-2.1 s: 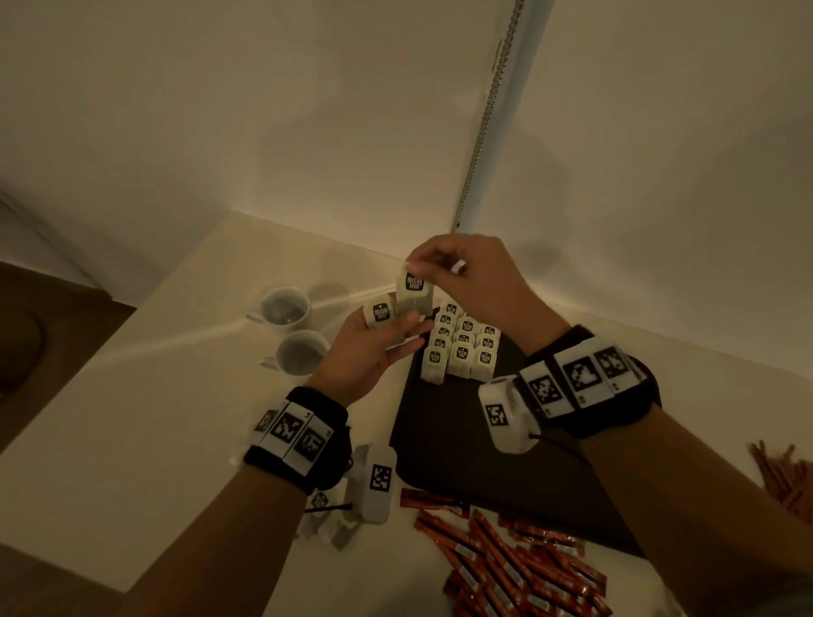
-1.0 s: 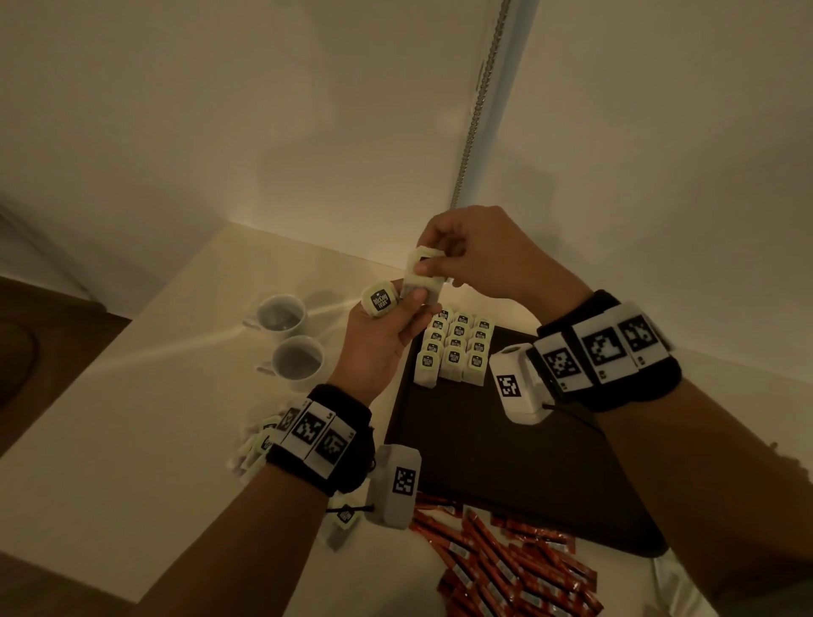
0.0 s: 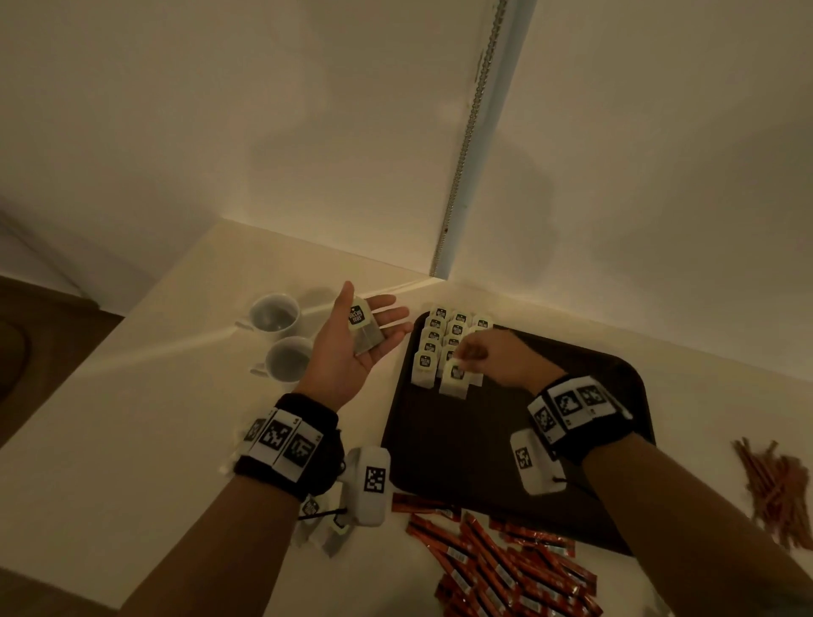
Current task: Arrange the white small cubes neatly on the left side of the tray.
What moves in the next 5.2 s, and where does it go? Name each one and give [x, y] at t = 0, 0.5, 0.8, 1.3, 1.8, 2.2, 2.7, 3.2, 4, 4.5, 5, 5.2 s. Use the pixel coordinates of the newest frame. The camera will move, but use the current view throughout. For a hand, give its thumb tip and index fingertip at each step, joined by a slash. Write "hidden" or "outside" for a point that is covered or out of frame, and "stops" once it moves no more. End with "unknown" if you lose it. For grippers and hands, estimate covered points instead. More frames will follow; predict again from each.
white tea bag with dark label: [363, 324] [362, 326] [370, 328] [402, 284] [402, 269] [399, 270] [430, 267] [475, 396] [472, 385] stops
white tea bag with dark label: hidden hidden hidden [334, 530] [334, 530] [334, 530] [334, 530] [334, 530] [334, 530] [322, 538] [336, 551] [333, 535]
white tea bag with dark label: hidden hidden hidden hidden hidden hidden hidden [301, 516] [301, 516] [298, 516] [309, 517] [305, 486]
left hand: [348, 281]/[395, 300] [344, 284]/[394, 303] [336, 280]/[405, 302] [420, 302]/[419, 281] [423, 292]/[436, 287] [414, 271]/[420, 263] [411, 292]/[411, 266] [272, 444]/[285, 437] [197, 535]/[218, 529] [291, 527]/[280, 506] [305, 509]/[289, 505] [315, 497]/[300, 506]
right hand: [459, 364]/[455, 356] [453, 362]/[454, 359] [441, 324]/[444, 321] [396, 259]/[400, 259] [390, 233]/[397, 235] [401, 240]/[403, 242] [437, 238]/[439, 242] [484, 381]/[480, 376] [435, 372]/[440, 361] [333, 518]/[330, 496] [341, 534]/[337, 512] [339, 526]/[345, 509]

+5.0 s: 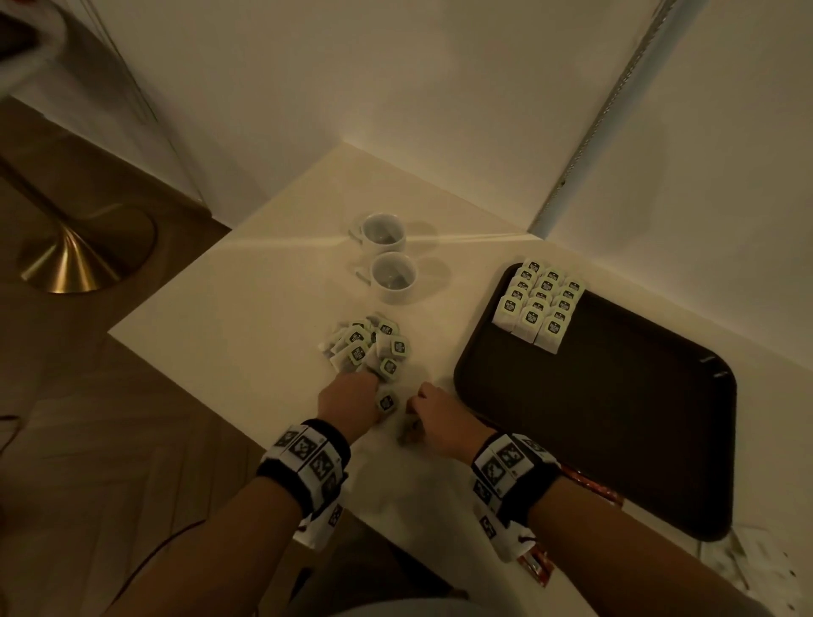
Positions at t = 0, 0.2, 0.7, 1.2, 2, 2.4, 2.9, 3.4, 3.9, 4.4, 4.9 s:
white tea bag with dark label: [410, 429] [421, 405] [507, 259] [576, 203] [580, 191] [581, 189] [585, 193] [597, 170] [581, 204] [506, 331] [505, 319]
white tea bag with dark label: [385, 403] [389, 375] [454, 279] [518, 246] [522, 225] [521, 226] [527, 224] [523, 210] [491, 228] [465, 237] [468, 243]
left hand: [383, 396]/[369, 390] [397, 386]/[381, 390] [493, 276]/[495, 266] [560, 245]/[569, 238] [555, 230]/[561, 225] [555, 230]/[561, 228] [559, 231]/[571, 226] [569, 214]/[571, 203] [527, 220]/[527, 217] [444, 194]/[490, 218] [446, 195]/[495, 225]
right hand: [408, 426]/[407, 409] [415, 412]/[421, 402] [504, 248]/[501, 244] [561, 180]/[566, 187] [570, 185]/[583, 202] [570, 193]/[574, 181] [575, 217]/[564, 188] [582, 166]/[582, 158] [579, 196]/[575, 192] [514, 322]/[509, 317] [514, 301]/[513, 299]

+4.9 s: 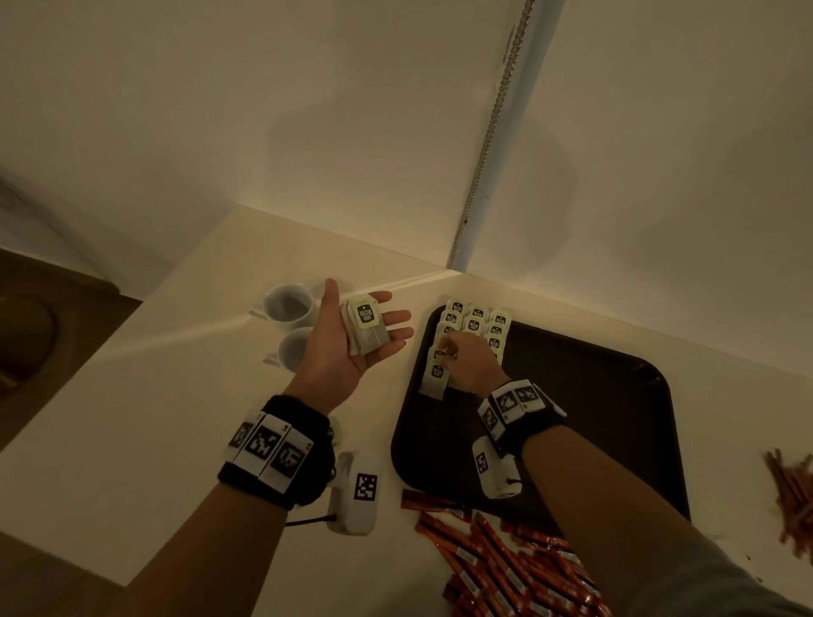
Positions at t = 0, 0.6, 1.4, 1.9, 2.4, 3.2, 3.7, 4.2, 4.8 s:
white tea bag with dark label: [367, 323] [413, 304] [441, 275] [445, 279] [457, 283] [469, 411] [458, 388] stops
white tea bag with dark label: hidden [389, 325] [411, 321] [409, 321] [406, 314] [371, 323] [370, 322] [401, 310] [418, 266]
left hand: [331, 278]/[393, 297] [392, 275]/[431, 289] [458, 296]/[468, 291] [436, 294]/[453, 290] [448, 298]/[452, 283] [340, 273]/[399, 286] [326, 276]/[398, 288] [367, 254]/[434, 271] [435, 286]/[444, 269]
right hand: [441, 354]/[440, 350] [412, 283]/[410, 273] [417, 253]/[447, 258] [433, 242]/[477, 267] [453, 257]/[452, 250] [473, 394]/[472, 390] [467, 371]/[466, 367] [398, 283]/[400, 280] [406, 219]/[414, 224]

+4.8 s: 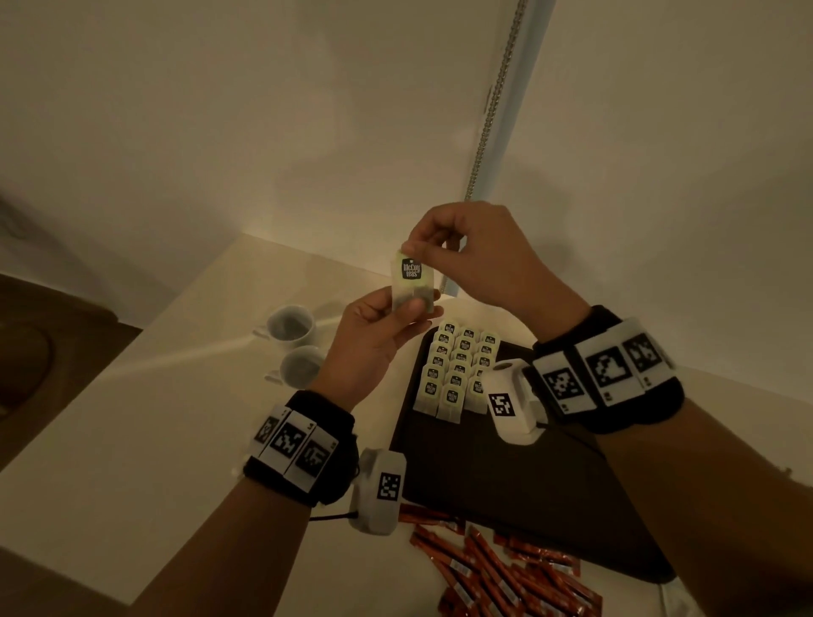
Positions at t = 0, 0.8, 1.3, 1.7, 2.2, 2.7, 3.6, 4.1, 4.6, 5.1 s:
white tea bag with dark label: [412, 280] [431, 282] [445, 286] [485, 390] [476, 410] stops
white tea bag with dark label: hidden hidden hidden hidden hidden hidden [314, 478] [329, 410] [396, 343] [442, 311]
white tea bag with dark label: hidden hidden hidden hidden hidden hidden hidden hidden [400, 370] [430, 356]
left hand: [426, 298]/[435, 285] [434, 306]/[450, 289] [443, 307]/[448, 295] [345, 393]/[356, 387] [225, 543]/[240, 541] [184, 602]/[200, 594] [178, 596]/[197, 587] [319, 370]/[373, 380] [378, 333]/[412, 334] [430, 323]/[443, 316]
right hand: [402, 242]/[408, 247] [417, 246]/[424, 249] [451, 254]/[451, 257] [492, 370]/[487, 368] [487, 397]/[486, 394] [369, 428]/[373, 409] [303, 503]/[316, 477] [331, 458]/[312, 405] [407, 335]/[412, 339] [426, 280]/[421, 274]

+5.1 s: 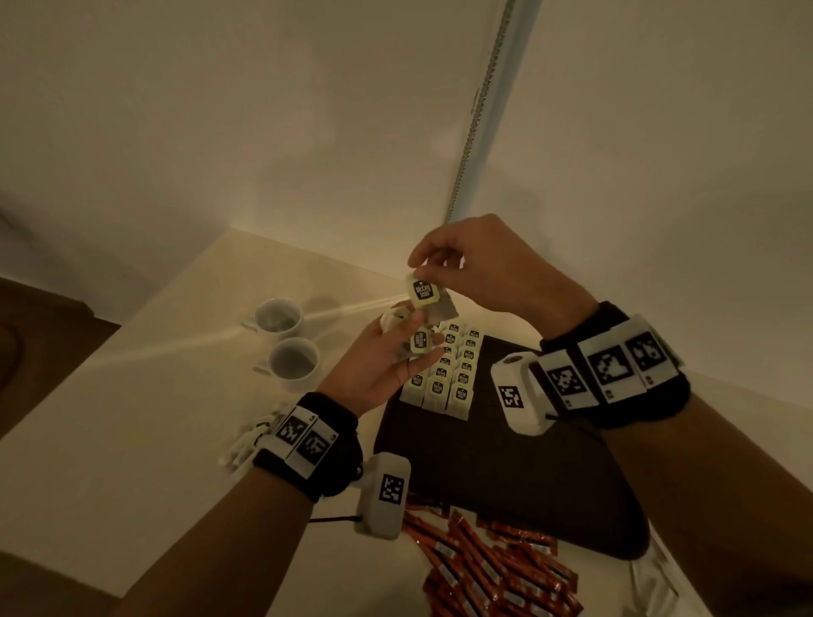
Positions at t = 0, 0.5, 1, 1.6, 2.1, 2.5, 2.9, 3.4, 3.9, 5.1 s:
white tea bag with dark label: [429, 298] [419, 279] [410, 271] [415, 276] [412, 268] [419, 271] [414, 267] [412, 268] [419, 290] [412, 395]
white tea bag with dark label: [418, 341] [407, 320] [407, 318] [407, 315] [404, 311] [412, 313] [406, 322] [423, 323] [410, 336] [354, 321]
white tea bag with dark label: [394, 322] [380, 302] [371, 298] [377, 302] [373, 299] [379, 299] [374, 299] [386, 308] [379, 323] hidden
left hand: [419, 310]/[430, 304] [417, 294]/[416, 287] [404, 286]/[404, 276] [412, 290]/[414, 279] [408, 285]/[409, 271] [413, 287]/[416, 273] [419, 290]/[415, 277] [422, 290]/[433, 286] [408, 308]/[418, 300] [321, 295]/[354, 300]
right hand: [415, 268]/[410, 263] [424, 233]/[424, 252] [442, 265]/[439, 230] [422, 259]/[432, 259] [434, 268]/[444, 258] [430, 263]/[427, 229] [419, 254]/[419, 251] [412, 251]/[435, 266] [422, 271]/[427, 268] [391, 313]/[392, 314]

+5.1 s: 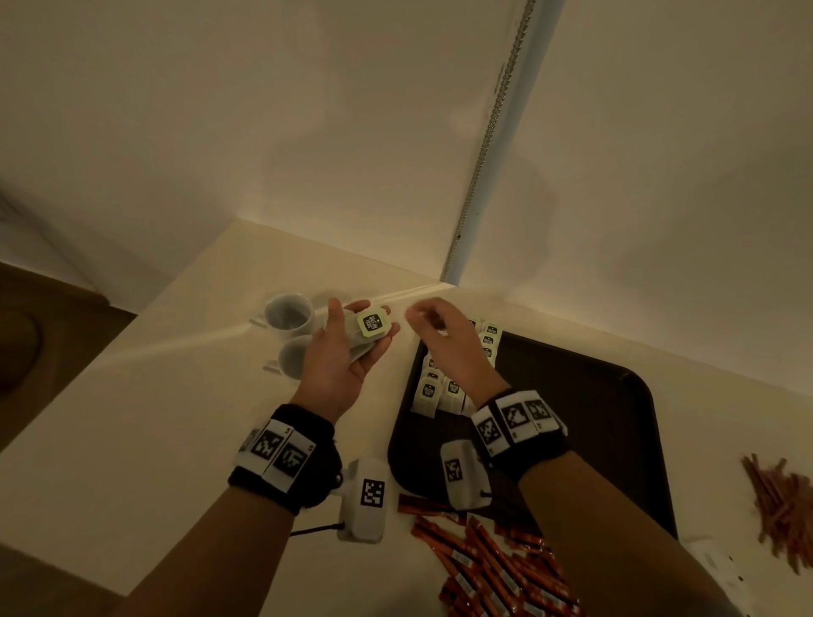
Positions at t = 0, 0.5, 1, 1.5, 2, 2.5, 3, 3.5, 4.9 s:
white tea bag with dark label: [368, 326] [431, 304] [435, 303] [441, 292] [458, 284] [468, 371] [451, 407] stops
white tea bag with dark label: hidden [381, 319] [395, 320] [399, 307] [407, 315] [370, 335] [363, 335] [384, 341] [431, 287]
left hand: [332, 296]/[368, 301] [402, 302]/[415, 297] [414, 294]/[432, 289] [447, 297]/[447, 288] [451, 304]/[453, 293] [345, 290]/[397, 299] [333, 291]/[392, 299] [345, 291]/[412, 306] [435, 309]/[444, 293]
right hand: [407, 314]/[408, 314] [403, 271]/[416, 273] [411, 261]/[445, 265] [428, 257]/[465, 277] [447, 253]/[458, 257] [473, 356]/[467, 349] [457, 394]/[458, 389] [425, 312]/[420, 307] [432, 251]/[436, 255]

